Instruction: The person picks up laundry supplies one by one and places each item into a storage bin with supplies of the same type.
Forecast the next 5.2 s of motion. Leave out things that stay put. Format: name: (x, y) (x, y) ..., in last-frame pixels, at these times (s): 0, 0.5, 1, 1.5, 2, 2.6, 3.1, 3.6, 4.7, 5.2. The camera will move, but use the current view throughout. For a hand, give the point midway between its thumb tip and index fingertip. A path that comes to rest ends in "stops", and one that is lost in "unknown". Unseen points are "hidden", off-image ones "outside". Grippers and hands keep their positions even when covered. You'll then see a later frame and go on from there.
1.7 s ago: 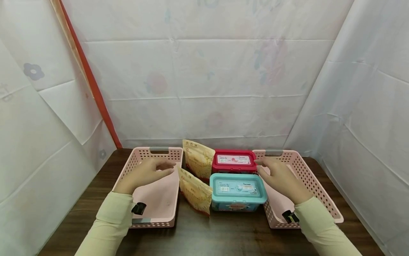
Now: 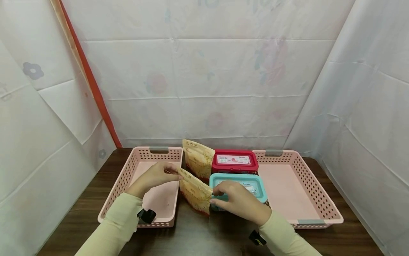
yellow laundry pouch with red trim: (195, 191) (195, 191) (196, 190) (195, 187) (196, 181) (196, 176) (196, 173) (195, 172) (184, 168) (169, 166)
left hand: (176, 178) (176, 177) (176, 175) (176, 170) (176, 163) (174, 160) (172, 160) (170, 161) (158, 156) (142, 153)
right hand: (205, 201) (205, 202) (205, 201) (206, 196) (206, 192) (207, 187) (211, 177) (211, 168) (200, 160) (186, 157)

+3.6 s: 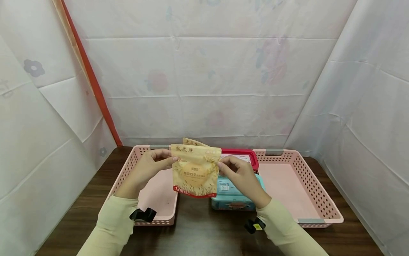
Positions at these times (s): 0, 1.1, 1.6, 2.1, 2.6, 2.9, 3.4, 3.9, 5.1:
yellow laundry pouch with red trim: (195, 171) (184, 166) (170, 164) (160, 161) (152, 155) (152, 153) (152, 150) (153, 153) (155, 156)
left hand: (171, 159) (158, 154) (143, 151) (133, 150) (125, 145) (124, 144) (124, 142) (126, 147) (129, 149)
right hand: (212, 167) (200, 159) (186, 155) (176, 153) (167, 149) (166, 148) (165, 145) (165, 147) (163, 151)

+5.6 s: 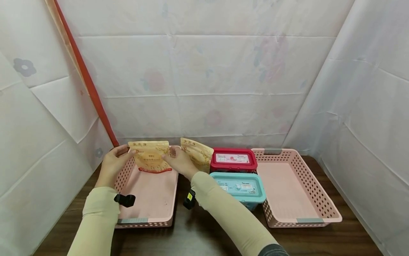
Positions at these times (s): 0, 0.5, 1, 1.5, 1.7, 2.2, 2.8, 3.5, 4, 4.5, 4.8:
left hand: (123, 148) (122, 146) (125, 143) (137, 142) (144, 143) (158, 145) (169, 147) (179, 148) stops
right hand: (160, 151) (164, 149) (166, 148) (177, 150) (184, 150) (197, 152) (206, 153) (207, 152) (206, 158) stops

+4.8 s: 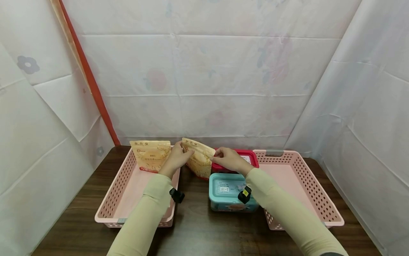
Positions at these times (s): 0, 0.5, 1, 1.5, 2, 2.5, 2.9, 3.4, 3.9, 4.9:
yellow laundry pouch with red trim: (199, 158) (199, 157) (198, 156) (199, 151) (201, 149) (202, 149) (200, 150) (198, 145) (195, 145) (169, 151)
left hand: (182, 145) (182, 146) (182, 144) (180, 137) (180, 134) (178, 133) (174, 134) (171, 134) (169, 134) (140, 140)
right hand: (207, 158) (207, 161) (207, 160) (209, 153) (211, 150) (213, 145) (212, 141) (212, 137) (211, 136) (185, 142)

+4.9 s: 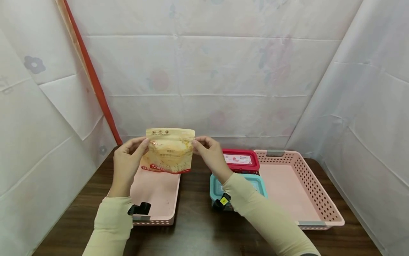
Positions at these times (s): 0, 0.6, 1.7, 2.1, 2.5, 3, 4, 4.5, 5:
yellow laundry pouch with red trim: (171, 151) (156, 155) (150, 164) (149, 167) (149, 169) (148, 171) stops
left hand: (142, 139) (126, 144) (121, 152) (121, 156) (121, 161) (121, 162) (121, 163) (122, 162) (120, 157)
right hand: (186, 142) (171, 146) (163, 154) (161, 157) (160, 161) (160, 162) (158, 166) (158, 165) (157, 159)

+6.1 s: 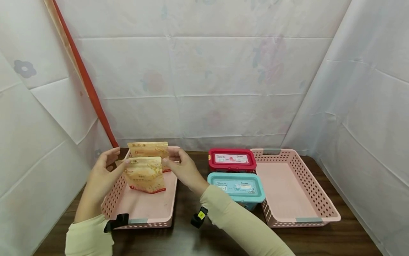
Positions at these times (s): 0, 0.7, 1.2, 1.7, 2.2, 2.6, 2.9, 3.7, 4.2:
left hand: (116, 154) (133, 157) (149, 161) (179, 171) (196, 178) (201, 178) (203, 178) stops
right hand: (159, 155) (171, 159) (182, 163) (200, 170) (214, 175) (224, 177) (233, 178) (253, 177) (255, 181)

